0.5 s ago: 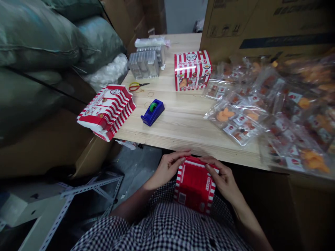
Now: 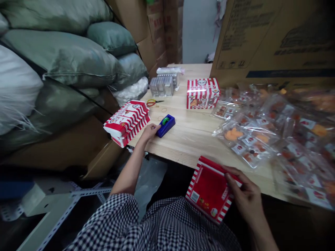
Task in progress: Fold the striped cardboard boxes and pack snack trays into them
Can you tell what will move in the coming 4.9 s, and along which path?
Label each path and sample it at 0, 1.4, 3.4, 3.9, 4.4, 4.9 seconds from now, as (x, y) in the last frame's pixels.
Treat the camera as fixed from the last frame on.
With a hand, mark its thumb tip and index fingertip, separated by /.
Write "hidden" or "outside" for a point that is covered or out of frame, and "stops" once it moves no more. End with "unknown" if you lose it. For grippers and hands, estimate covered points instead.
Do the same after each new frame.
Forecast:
red-and-white striped cardboard box: (211, 190) (213, 149) hidden hidden hidden hidden
red-and-white striped cardboard box: (123, 119) (123, 119) (123, 119) (125, 118) (191, 139) (213, 170)
left hand: (161, 126)/(158, 128) (215, 147)/(203, 129) (196, 155)/(203, 143) (131, 120)/(127, 126) (167, 146)/(170, 141) (210, 174)/(202, 153)
right hand: (228, 176)/(224, 168) (219, 160)/(216, 152) unknown

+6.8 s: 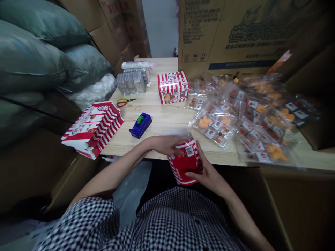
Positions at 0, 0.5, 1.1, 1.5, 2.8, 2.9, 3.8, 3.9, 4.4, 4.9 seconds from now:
red-and-white striped cardboard box: (185, 161) (184, 151) (184, 142) (183, 153) (191, 171) (192, 172) (191, 174) (190, 176) (191, 176) (193, 174)
left hand: (185, 155)/(193, 152) (195, 143)/(194, 142) (196, 156)/(184, 139) (183, 150)/(177, 141) (186, 166)/(185, 147) (191, 173)/(185, 147) (182, 163)/(178, 148) (177, 160)/(172, 145) (176, 156)/(175, 144) (184, 163)/(180, 146)
right hand: (187, 172)/(196, 143) (180, 158)/(200, 136) (179, 161)/(201, 139) unknown

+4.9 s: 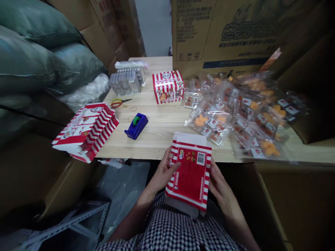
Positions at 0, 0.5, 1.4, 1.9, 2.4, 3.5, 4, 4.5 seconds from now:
red-and-white striped cardboard box: (189, 174) (188, 173) (184, 176) (188, 175) (182, 180) stops
left hand: (180, 162)/(177, 146) (177, 156)/(170, 140) (170, 148)/(173, 147) (171, 147)/(175, 147) (168, 152)/(169, 149) (172, 154)/(170, 148) (173, 152)/(175, 146) (174, 154)/(178, 149)
right hand: (207, 166)/(206, 152) (201, 169)/(198, 156) (200, 155)/(198, 142) (204, 154)/(202, 140) (197, 159)/(197, 146) (193, 154)/(191, 152) (194, 154)/(194, 142) (192, 152)/(190, 150)

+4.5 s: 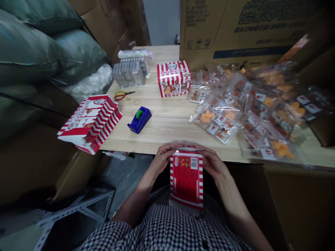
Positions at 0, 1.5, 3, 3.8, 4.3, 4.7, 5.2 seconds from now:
left hand: (178, 151)/(182, 146) (177, 159)/(176, 141) (170, 157)/(170, 155) (174, 148)/(173, 144) (176, 154)/(180, 149) (176, 153)/(181, 149) (175, 155)/(181, 153)
right hand: (197, 151)/(195, 148) (202, 152)/(200, 142) (198, 156)/(196, 152) (195, 150)/(190, 143) (196, 153)/(195, 152) (193, 153)/(188, 148) (194, 154)/(187, 151)

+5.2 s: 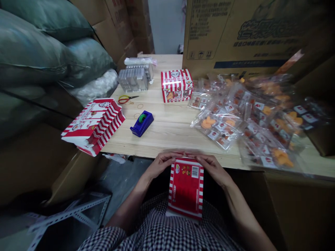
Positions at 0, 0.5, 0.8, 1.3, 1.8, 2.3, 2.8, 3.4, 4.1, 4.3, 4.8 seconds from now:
red-and-white striped cardboard box: (186, 188) (187, 187) (187, 190) (188, 192) (188, 192) (188, 192) (188, 193) (200, 185) (195, 184) (188, 181) (182, 170)
left hand: (177, 159)/(182, 157) (182, 156)/(186, 153) (181, 161)/(186, 158) (180, 172)/(187, 161) (182, 169)/(190, 161) (182, 171)/(188, 161) (178, 171)/(183, 166) (177, 188)/(190, 187) (175, 183)/(184, 180) (175, 168)/(180, 164) (158, 137)/(153, 128)
right hand: (196, 159)/(188, 156) (197, 158)/(190, 153) (196, 162)/(191, 158) (202, 170)/(193, 164) (198, 169)/(191, 163) (199, 172)/(191, 164) (201, 169)/(196, 159) (205, 177)/(199, 166) (204, 189)/(198, 169) (200, 175)/(193, 168) (193, 153)/(189, 148)

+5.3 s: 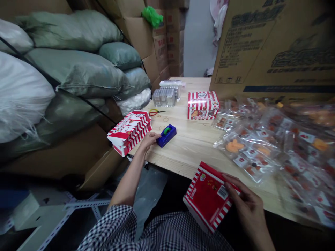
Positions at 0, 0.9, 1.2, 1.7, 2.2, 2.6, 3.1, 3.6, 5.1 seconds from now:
red-and-white striped cardboard box: (209, 197) (227, 166) (228, 162) (228, 185) (204, 170) (197, 158) (199, 158) (199, 158) (202, 166)
snack tray in clear wrapper: (249, 151) (249, 151) (249, 151) (249, 151) (249, 151) (249, 151) (251, 151) (256, 147) (167, 159)
left hand: (163, 135)/(161, 138) (201, 154)/(202, 146) (225, 155)/(209, 138) (227, 163)/(218, 141) (202, 161)/(203, 154) (196, 149)/(198, 148) (232, 149)/(227, 135) (231, 138)/(228, 126) (164, 156)/(164, 152)
right hand: (226, 186)/(222, 177) (237, 174)/(233, 165) (235, 174)/(229, 163) (244, 176)/(239, 166) (229, 164)/(227, 158) (215, 163)/(218, 157) (265, 174)/(280, 174) (258, 165)/(269, 157) (200, 183)/(199, 154)

